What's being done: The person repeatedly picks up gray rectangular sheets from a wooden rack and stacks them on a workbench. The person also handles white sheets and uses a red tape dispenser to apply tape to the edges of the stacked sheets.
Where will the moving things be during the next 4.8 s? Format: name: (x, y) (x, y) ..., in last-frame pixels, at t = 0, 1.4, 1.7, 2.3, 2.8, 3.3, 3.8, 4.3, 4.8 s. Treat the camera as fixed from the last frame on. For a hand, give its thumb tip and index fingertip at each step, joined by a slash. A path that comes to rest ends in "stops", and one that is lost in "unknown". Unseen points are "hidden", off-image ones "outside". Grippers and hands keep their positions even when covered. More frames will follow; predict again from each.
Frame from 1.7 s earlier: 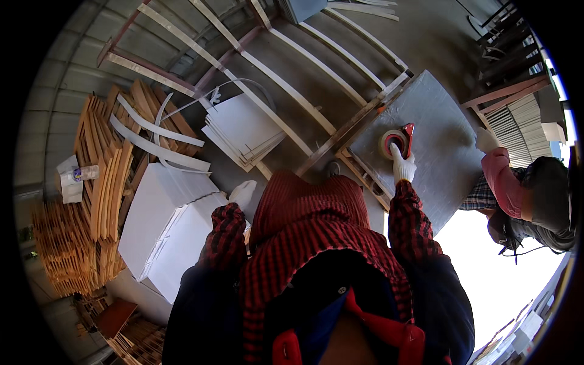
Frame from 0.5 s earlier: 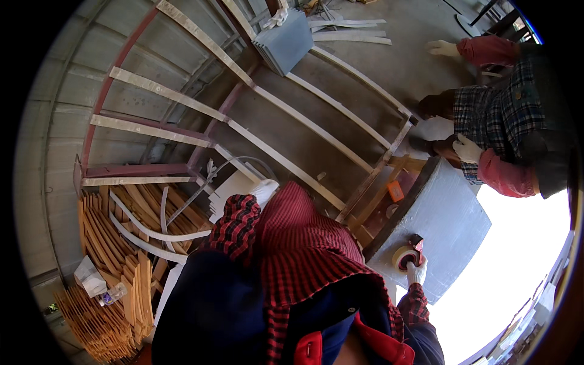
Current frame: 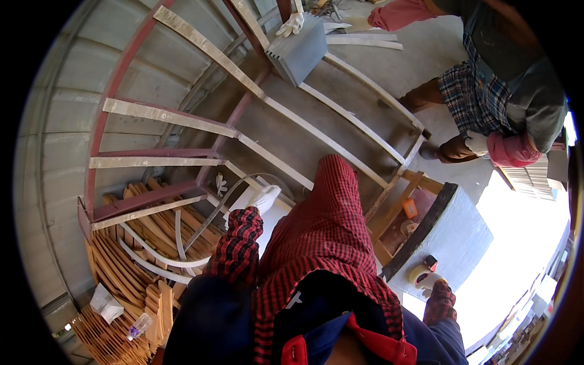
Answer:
loose white work glove: (291, 25) (291, 25) (293, 25) (266, 135) (300, 110) (299, 94) (269, 116) (287, 146) (266, 93)
left hand: (278, 187)/(278, 187) (278, 87)/(277, 85) (276, 63)/(274, 55) (258, 113)/(258, 103) (272, 115)/(265, 100) (270, 108)/(263, 93) (267, 103)/(266, 92) (266, 103)/(265, 93) (251, 96)/(254, 92)
right hand: (415, 287)/(420, 284) (293, 51)/(305, 42) (283, 34)/(291, 25) (262, 141)/(266, 130) (305, 105)/(298, 109) (298, 95)/(297, 94) (266, 130)/(272, 118) (288, 144)/(288, 141) (258, 107)/(262, 96)

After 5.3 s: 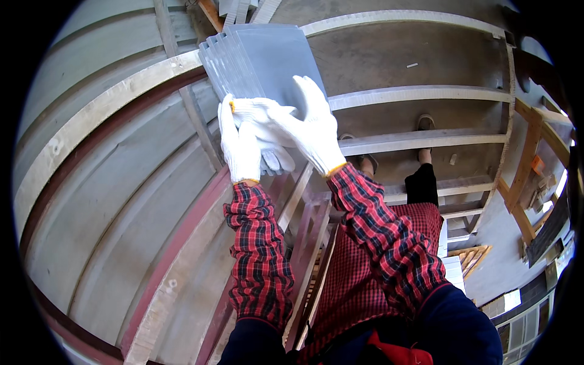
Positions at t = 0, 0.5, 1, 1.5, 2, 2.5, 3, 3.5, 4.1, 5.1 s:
loose white work glove: (263, 128) (270, 132) (282, 136) (283, 139) (283, 146) (282, 143) (273, 156) (262, 171) stops
gray rectangular sheet: (281, 73) (286, 67) (284, 64) (283, 61) (285, 66) (351, 74) (461, 155) (497, 247) (529, 245) (551, 278)
left hand: (242, 128)/(231, 99) (241, 104)/(230, 88) (267, 98)/(236, 85) (276, 102)/(240, 87) (268, 112)/(248, 89) (267, 109)/(247, 87) (285, 103)/(262, 96) (480, 260)/(477, 231) (542, 252)/(532, 222) unknown
right hand: (273, 115)/(298, 81) (257, 100)/(281, 65) (273, 96)/(287, 67) (271, 97)/(284, 68) (269, 97)/(282, 66) (366, 83)/(365, 83) (480, 223)/(482, 206) (500, 297)/(506, 290) (530, 287)/(538, 279) unknown

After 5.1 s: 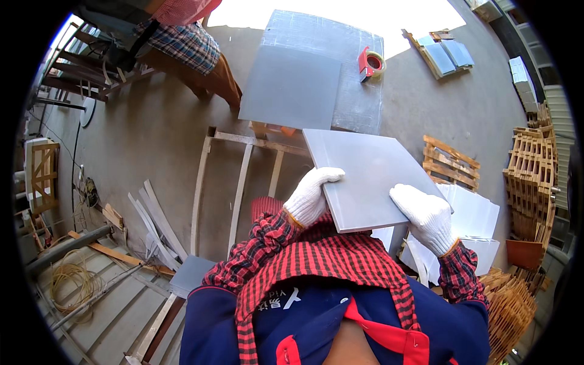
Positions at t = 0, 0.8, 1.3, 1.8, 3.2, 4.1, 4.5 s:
gray rectangular sheet: (370, 178) (389, 136) (348, 173) (290, 220) (274, 200) (321, 176) (321, 154)
left hand: (337, 171)/(346, 167) (373, 123)/(373, 125) (284, 159)/(302, 168) (271, 207)/(268, 211) (259, 211)/(256, 201) (233, 179)/(255, 165) (270, 151)/(270, 149)
right hand: (409, 211)/(396, 191) (431, 170)/(420, 148) (394, 192)/(385, 170) (329, 247)/(321, 231) (306, 197)/(312, 184) (389, 160)/(380, 161) (375, 152)/(367, 156)

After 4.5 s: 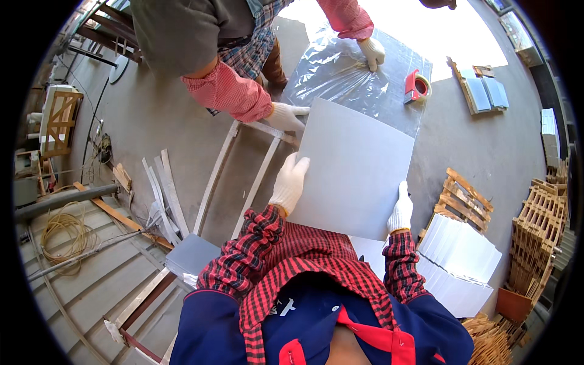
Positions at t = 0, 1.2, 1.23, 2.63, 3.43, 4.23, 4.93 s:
loose white work glove: (190, 280) (190, 280) (190, 280) (191, 280) (216, 259) (199, 270) (195, 262)
gray rectangular sheet: (351, 169) (330, 88) stops
left hand: (303, 156)/(302, 152) (289, 104)/(274, 103) (288, 110)/(274, 110) (188, 266)/(178, 260) stops
right hand: (403, 179)/(393, 180) (380, 109)/(386, 111) (382, 109)/(393, 108) (202, 278)/(198, 278) (225, 267)/(220, 256) (210, 289)/(200, 275) (201, 277)/(198, 259)

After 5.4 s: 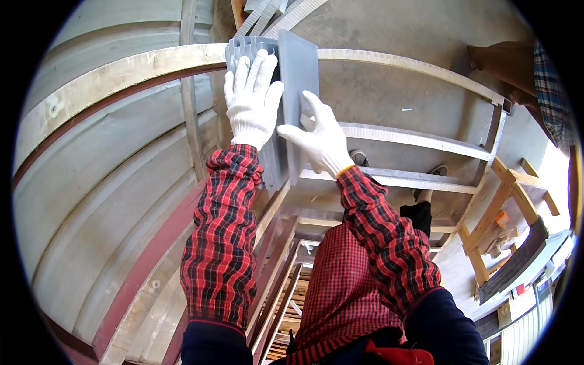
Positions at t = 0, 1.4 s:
loose white work glove: (308, 123) (446, 342)
gray rectangular sheet: (299, 87) (513, 289)
left hand: (278, 86)/(272, 58) (488, 313)/(495, 305)
right hand: (281, 129)/(308, 95) (468, 332)/(460, 323)

